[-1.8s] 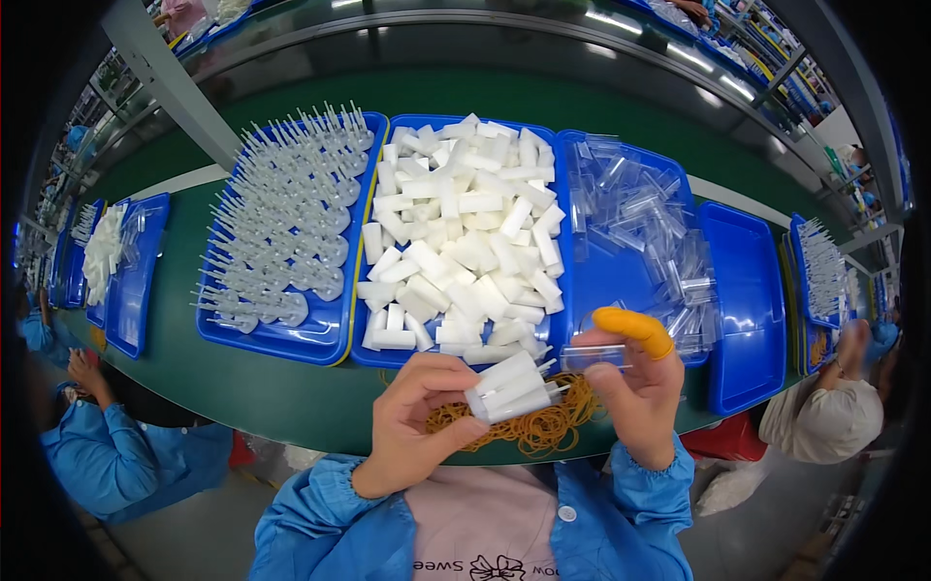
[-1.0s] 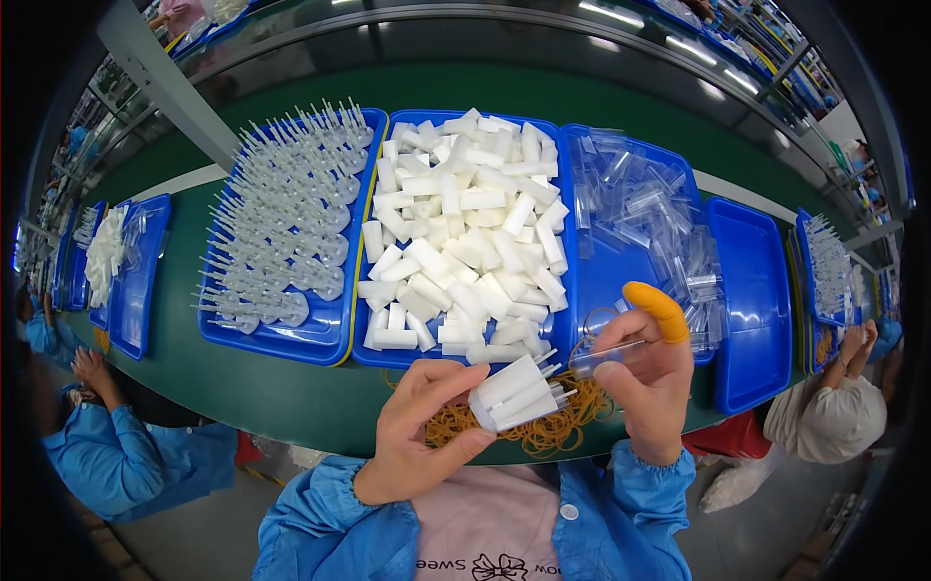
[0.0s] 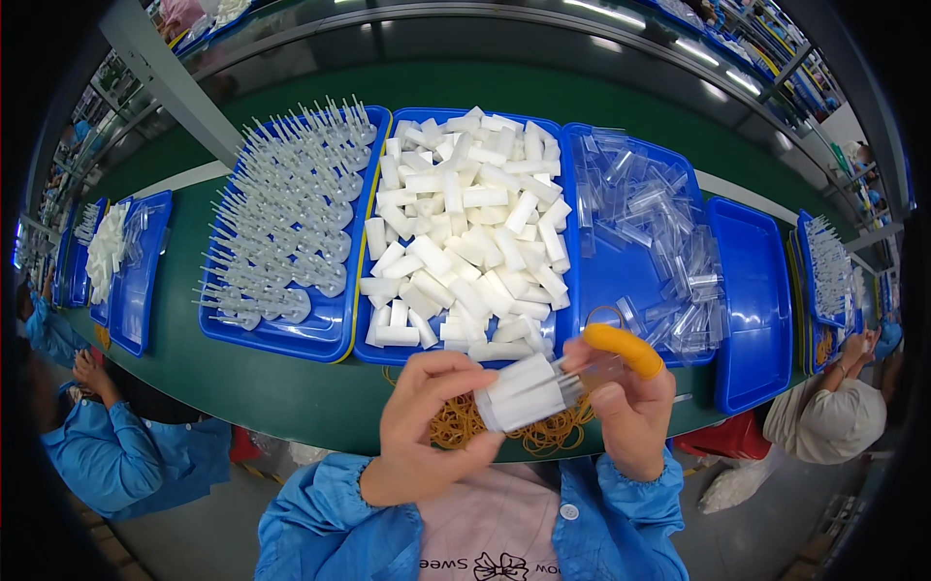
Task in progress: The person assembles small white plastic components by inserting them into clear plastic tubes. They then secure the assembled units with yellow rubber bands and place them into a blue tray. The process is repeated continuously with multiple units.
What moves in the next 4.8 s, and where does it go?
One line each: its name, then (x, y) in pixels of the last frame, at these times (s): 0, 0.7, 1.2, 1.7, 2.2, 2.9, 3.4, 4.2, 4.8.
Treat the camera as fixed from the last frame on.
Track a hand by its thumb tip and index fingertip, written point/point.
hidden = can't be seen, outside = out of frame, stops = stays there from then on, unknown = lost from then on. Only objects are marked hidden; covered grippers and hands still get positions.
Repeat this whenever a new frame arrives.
pronged holder filled with white pieces: (521, 394) (518, 398) (522, 400) (504, 389) (519, 401) (525, 406) (527, 445) (494, 457) (438, 414)
clear plastic tube: (570, 381) (534, 395) (524, 403) (505, 394) hidden hidden hidden hidden hidden
clear plastic tube: hidden hidden hidden hidden (608, 363) (560, 399) hidden hidden hidden
left hand: (490, 431)/(493, 378) (488, 434)/(485, 378) (490, 429)/(490, 381) (469, 419)/(469, 371) (490, 441)/(484, 394) (500, 450)/(515, 398) (514, 428)/(550, 392) (493, 445)/(526, 413) (488, 450)/(484, 380)
right hand: (584, 388)/(593, 326) (573, 410)/(590, 385) (552, 422)/(568, 395) (630, 314)/(633, 271) (618, 366)/(638, 319) (578, 404)/(595, 363) (538, 470)/(556, 375) (512, 489)/(500, 426) (665, 336)/(662, 312)

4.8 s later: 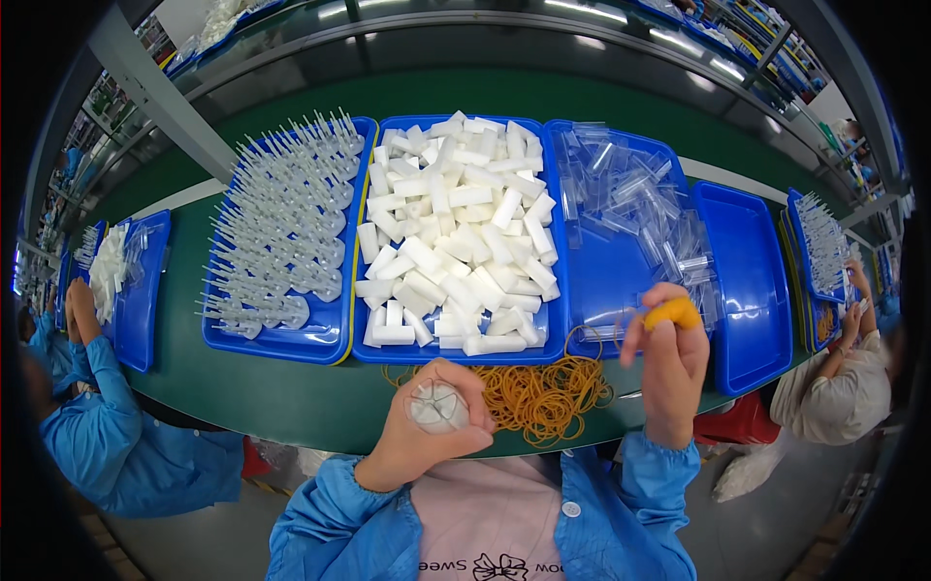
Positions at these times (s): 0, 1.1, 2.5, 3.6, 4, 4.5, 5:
pronged holder filled with white pieces: (436, 407) (429, 404) (426, 429) (474, 425) (476, 428) (473, 422) (466, 420)
yellow rubber band: hidden (497, 436) (456, 433) (455, 444) (456, 445) (456, 438) (449, 436)
metal tweezers: (634, 394) (634, 394) (655, 398) (610, 405) (573, 412) (562, 409) (576, 390)
left hand: (488, 440)/(480, 372) (444, 407)/(463, 390) (473, 469)/(468, 417) (505, 456)/(501, 401) (512, 451)/(501, 397) (503, 436)/(497, 385) (500, 437)/(487, 383)
right hand: (657, 318)/(651, 294) (517, 467)/(525, 446) (659, 404)/(670, 388) (587, 407)/(556, 413) (516, 432)/(504, 430) (511, 423)/(502, 422) (575, 386)/(538, 396)

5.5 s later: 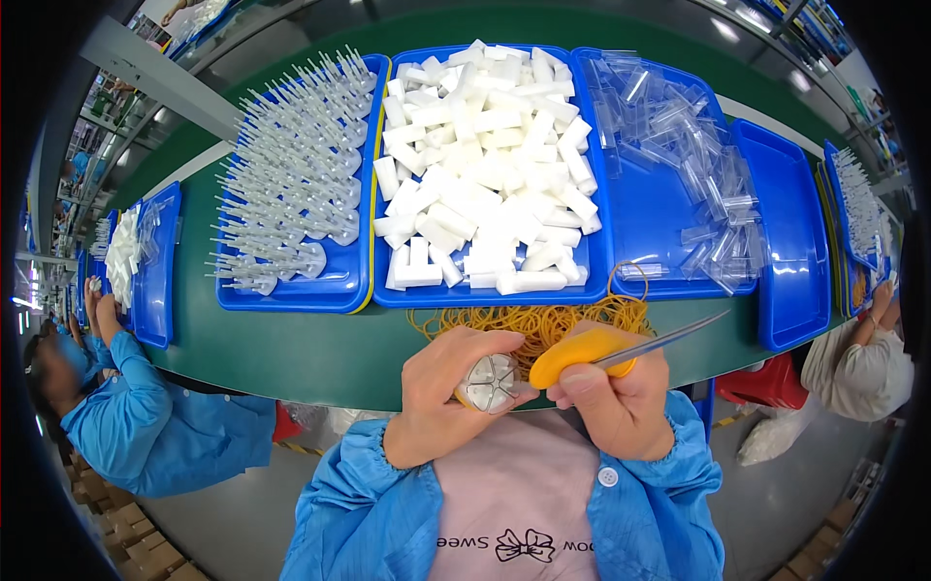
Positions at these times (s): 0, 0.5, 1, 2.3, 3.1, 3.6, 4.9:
pronged holder filled with white pieces: (490, 382) (494, 373) (492, 371) (506, 359) (512, 359) (515, 359) (493, 349)
yellow rubber band: (467, 398) (480, 401) (492, 371) (506, 356) (510, 352) (514, 348) (492, 358)
metal tweezers: (633, 352) (657, 337) (552, 370) (539, 357) (551, 346) (556, 346) (667, 312)
left hand: (531, 390)/(515, 337) (531, 433)/(530, 323) (447, 340)/(524, 327) (476, 333)/(527, 315) (488, 358)/(529, 324) (484, 355)/(544, 324) (515, 379)/(522, 295)
right hand: (555, 373)/(541, 372) (604, 353)/(580, 348) (508, 431)/(528, 319) (508, 399)/(520, 312) (524, 397)/(540, 302) (529, 396)/(547, 303) (624, 332)/(635, 268)

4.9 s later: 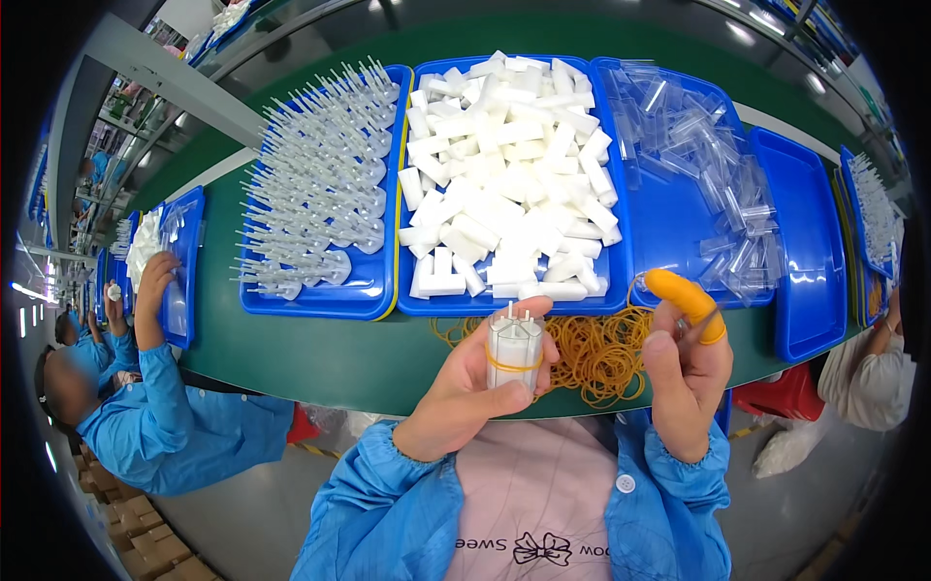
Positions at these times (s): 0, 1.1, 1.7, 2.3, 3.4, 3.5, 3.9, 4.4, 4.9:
pronged holder filled with white pieces: (514, 357) (523, 379) (516, 372) (534, 360) (732, 328) (828, 233) (815, 171) (821, 166) (821, 166)
yellow rubber band: (512, 366) (516, 398) (512, 395) (538, 356) hidden hidden hidden hidden hidden
metal tweezers: (684, 322) (655, 324) (675, 358) hidden hidden (718, 329) stops
left hand: (534, 387)/(542, 305) (562, 416)/(556, 338) (552, 411)/(552, 334) (523, 357)/(549, 305) (592, 419)/(598, 330) (535, 385)/(526, 313) (363, 317)/(359, 307) (342, 279)/(328, 251) (307, 325)/(293, 298)
right hand: (641, 343)/(652, 279) (614, 333)/(598, 334) (632, 355)/(614, 345) (735, 341)/(736, 319) (755, 360)/(762, 279) (830, 252)/(833, 206) (810, 164)/(824, 165) (749, 91)/(752, 61) (629, 125)/(615, 98)

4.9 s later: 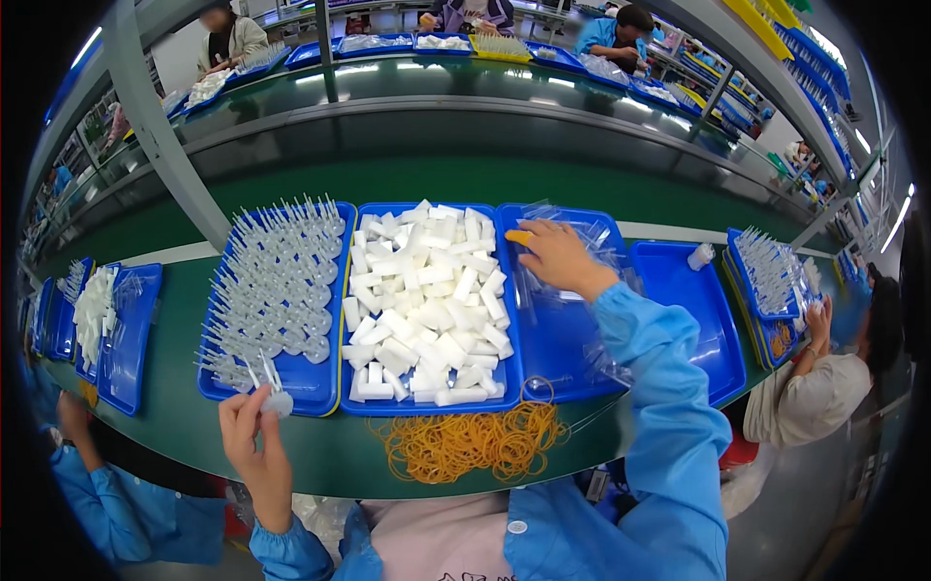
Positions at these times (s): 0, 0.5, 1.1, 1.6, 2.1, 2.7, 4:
pronged plastic holder: (275, 395) (323, 434) (434, 463) (474, 467) (475, 476) (415, 431) (469, 454)
white plastic piece: hidden hidden (547, 411) (522, 424) (487, 481) (426, 421) (490, 458)
white plastic piece: (461, 395) (461, 395) (461, 395) (461, 395) (461, 395) (453, 396) (482, 445)
left hand: (266, 414)/(256, 390) (324, 459)/(305, 443) (416, 489)/(410, 473) (464, 492)/(465, 474) (461, 499)/(458, 479) (403, 448)/(402, 430) (452, 475)/(460, 452)
right hand: (523, 258)/(513, 236) (495, 280)/(502, 266) (563, 397)/(550, 383) (534, 414)/(528, 396) (506, 469)/(508, 453) (472, 403)/(472, 389) (493, 430)/(493, 420)

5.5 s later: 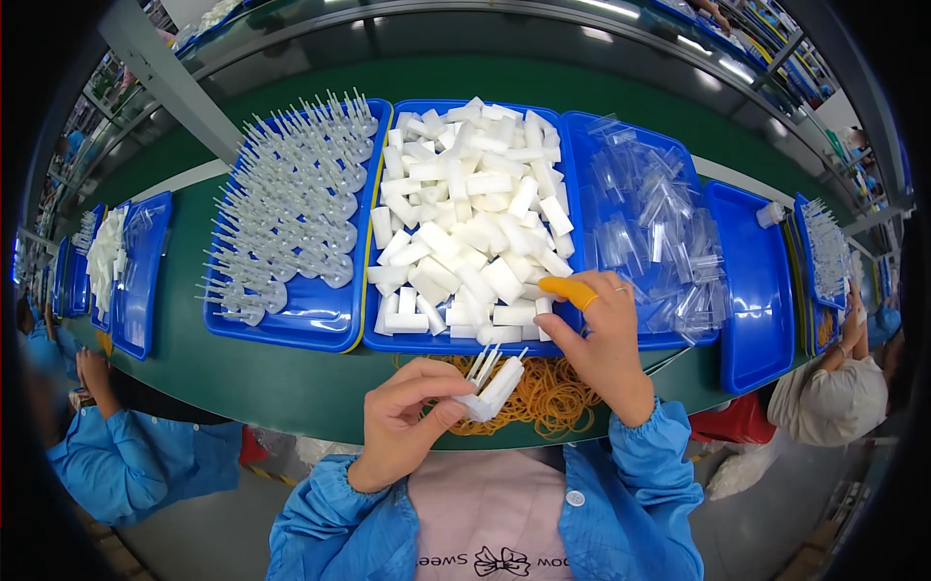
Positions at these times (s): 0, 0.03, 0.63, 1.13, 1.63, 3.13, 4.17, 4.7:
pronged plastic holder: (486, 389) (486, 389) (489, 392) (491, 394) (505, 405) (512, 397) (514, 411) (489, 388)
white plastic piece: (505, 386) (505, 386) (506, 390) (507, 393) (520, 410) (527, 400) (529, 420) (506, 389)
white plastic piece: (499, 378) (500, 378) (500, 382) (500, 386) (513, 399) (520, 392) (520, 411) (499, 379)
white plastic piece: (514, 314) (514, 314) (516, 317) (565, 318) (551, 347) (504, 381) (511, 385) (475, 370)
white plastic piece: hidden hidden hidden hidden (541, 323) (562, 317) (514, 404) (492, 378)
right hand: (542, 321)/(553, 299) (543, 322)/(555, 299) (529, 331)/(539, 318) (584, 311)/(570, 304) (571, 322)/(554, 315) (567, 307)/(559, 271) (531, 390)/(529, 377) (540, 295)/(541, 268)

